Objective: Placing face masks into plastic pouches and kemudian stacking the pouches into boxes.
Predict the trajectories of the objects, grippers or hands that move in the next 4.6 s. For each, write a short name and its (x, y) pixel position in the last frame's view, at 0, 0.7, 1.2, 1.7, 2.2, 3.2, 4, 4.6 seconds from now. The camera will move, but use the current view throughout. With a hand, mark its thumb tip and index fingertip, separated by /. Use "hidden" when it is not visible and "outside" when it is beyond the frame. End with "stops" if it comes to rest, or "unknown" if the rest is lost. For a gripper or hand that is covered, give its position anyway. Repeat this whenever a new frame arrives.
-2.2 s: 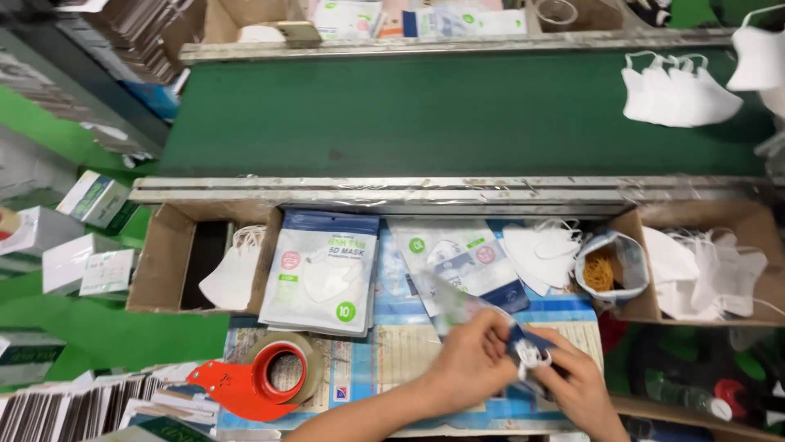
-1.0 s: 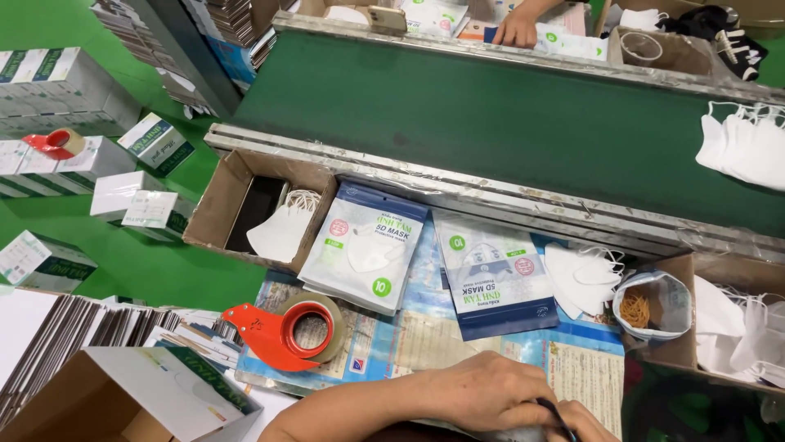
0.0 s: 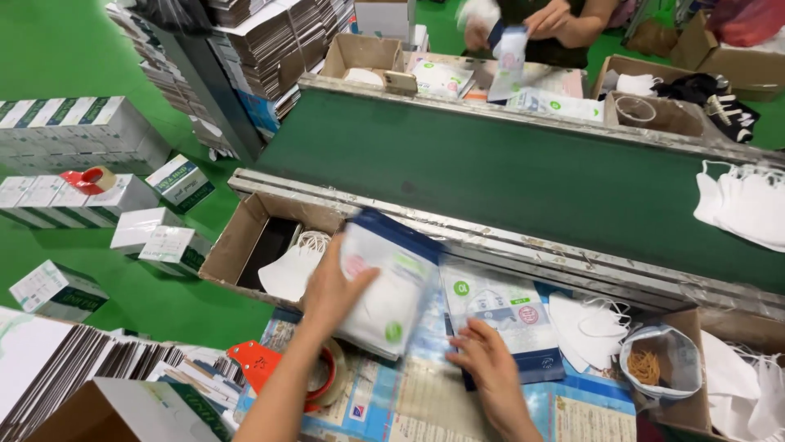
white and blue mask pouch: (383, 280) (377, 270) (456, 327) hidden hidden hidden hidden hidden
stack of filled mask pouches: (378, 298) (374, 277) (452, 333) (505, 365) (436, 346) outside outside hidden
left hand: (382, 280)/(356, 247) (350, 261)/(341, 248) (403, 359)/(371, 273) (462, 396)/(458, 357) (393, 348)/(423, 340) outside (105, 440)/(95, 438) (430, 368)/(424, 369)
right hand: (473, 341)/(469, 324) (394, 279)/(396, 272) (459, 392)/(463, 363) outside/(520, 410) (466, 409)/(466, 367) (404, 353)/(402, 343) (411, 372)/(409, 365) (465, 310)/(469, 293)

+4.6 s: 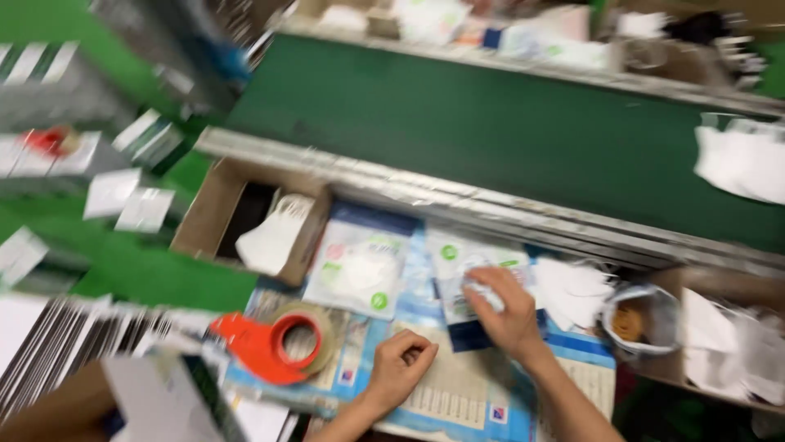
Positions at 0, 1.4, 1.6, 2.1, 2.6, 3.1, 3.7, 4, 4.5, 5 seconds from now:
bunch of white face masks: (742, 160) (742, 160) (742, 160) (647, 109) (518, 278) (485, 378) (491, 409) (512, 439) (611, 369) (621, 384)
left hand: (431, 351)/(425, 352) (447, 339)/(441, 342) (445, 340)/(440, 343) (442, 344)/(438, 349) (441, 337)/(446, 318) (468, 400)/(471, 363) (470, 425)/(481, 395) outside/(507, 426) (496, 339)/(503, 328) (491, 333)/(497, 327)
right hand: (466, 293)/(471, 276) (536, 189)/(564, 169) (531, 187)/(569, 146) (609, 168)/(629, 148) (540, 312)/(539, 291) (483, 402)/(501, 361) (491, 428)/(502, 391) (482, 423)/(500, 373) (557, 376)/(551, 359) (540, 378)/(540, 363)

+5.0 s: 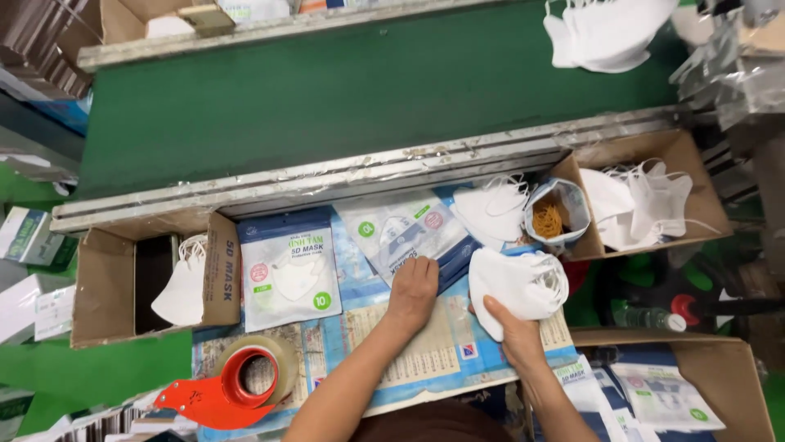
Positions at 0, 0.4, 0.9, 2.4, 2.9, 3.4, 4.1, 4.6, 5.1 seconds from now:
bunch of white face masks: (515, 286) (471, 283) (503, 307) hidden hidden hidden hidden hidden hidden
white and blue mask pouch: (407, 239) (407, 250) (423, 253) (446, 342) (417, 326) (402, 294) (290, 272) stops
bunch of white face masks: (604, 34) (604, 34) (604, 34) (604, 34) (604, 34) (604, 34) (502, 45) (413, 181) (443, 313)
left hand: (431, 280)/(433, 272) (424, 283)/(426, 275) (435, 315)/(427, 303) (434, 346)/(433, 337) (394, 306)/(393, 301) (358, 304)/(353, 289) (290, 271)/(267, 252) (370, 248)/(333, 207) (417, 345)/(408, 303)
right hand: (486, 300)/(485, 286) (451, 294)/(448, 274) (467, 314)/(460, 304) unknown

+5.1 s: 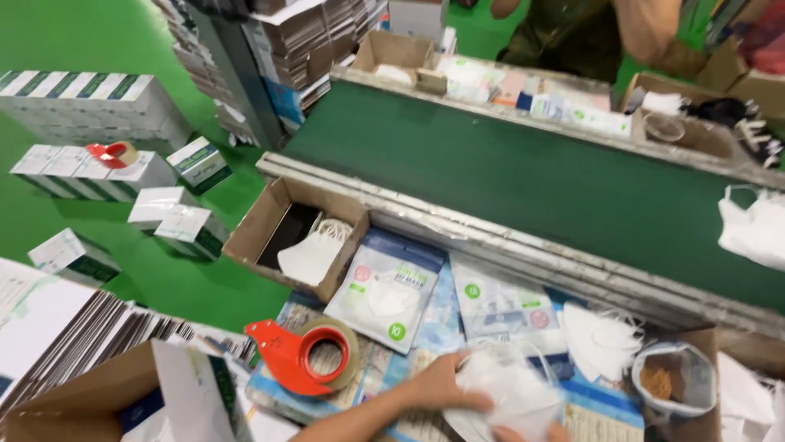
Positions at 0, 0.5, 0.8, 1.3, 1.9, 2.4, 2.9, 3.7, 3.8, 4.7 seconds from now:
bunch of white face masks: (507, 393) (505, 409) outside (615, 407) (584, 368) (596, 427) hidden hidden hidden hidden
white and blue mask pouch: (505, 313) (505, 313) (505, 313) (512, 308) (513, 300) (528, 326) (526, 418) outside outside (534, 433)
left hand: (485, 404)/(488, 362) outside/(502, 412) outside/(507, 438) (520, 372)/(524, 365) (525, 354)/(525, 351) (544, 393)/(544, 369) outside/(574, 440) outside (561, 439)/(541, 432) (545, 387)/(537, 385)
right hand: (535, 406)/(549, 357) outside/(508, 415) (509, 441)/(522, 392) (572, 401)/(565, 389) (541, 374)/(547, 356) (537, 405)/(546, 387) outside/(542, 429) outside/(576, 398) outside/(575, 424) unknown

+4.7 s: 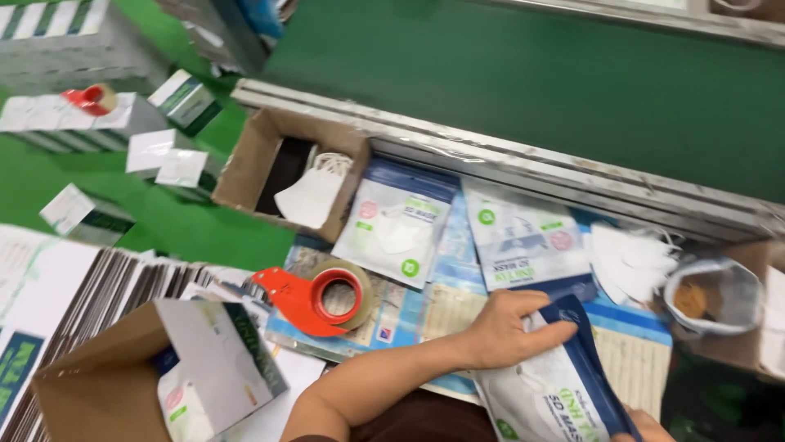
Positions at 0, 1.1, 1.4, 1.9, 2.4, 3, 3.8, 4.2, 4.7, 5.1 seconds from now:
white and blue mask pouch: (554, 381) (436, 219) (396, 223) (395, 215) stops
bunch of white face masks: outside outside outside outside (741, 78) (535, 280) (560, 331) (550, 392) (653, 345) (645, 342)
left hand: (567, 334)/(558, 331) (429, 226)/(411, 192) (385, 217)/(364, 178) (479, 286)/(465, 258) (466, 279)/(459, 261) (485, 309)/(489, 276) (498, 368)/(509, 346) (511, 397)/(533, 380) (534, 306)/(539, 298) (537, 302)/(539, 297)

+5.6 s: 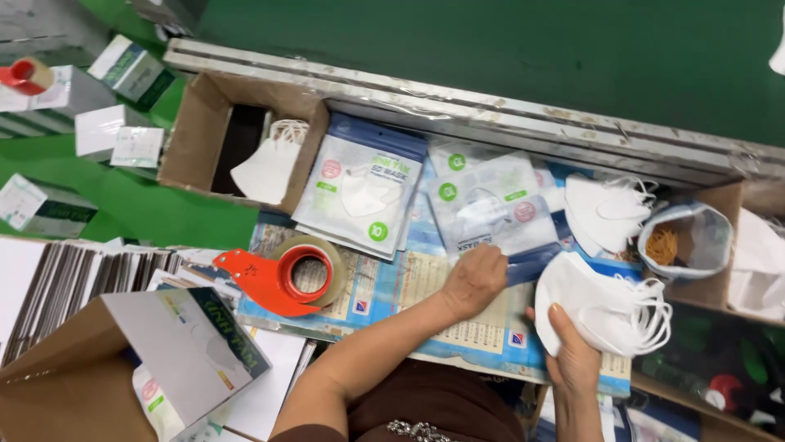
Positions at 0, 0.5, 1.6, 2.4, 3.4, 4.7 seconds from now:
white and blue mask pouch: (497, 223) (502, 232) (561, 358) (554, 359) (367, 169) (358, 187)
bunch of white face masks: outside outside outside outside (710, 20) (515, 335)
left hand: (498, 274)/(498, 270) (517, 257)/(516, 250) (582, 348)/(591, 298) (556, 327)/(541, 325) (348, 171)/(343, 145) (467, 358)/(492, 320)
right hand: (553, 306)/(561, 286) (537, 300)/(540, 285) (555, 352)/(554, 344) (573, 370)/(581, 347) (574, 47)/outside (514, 359)/(527, 323)

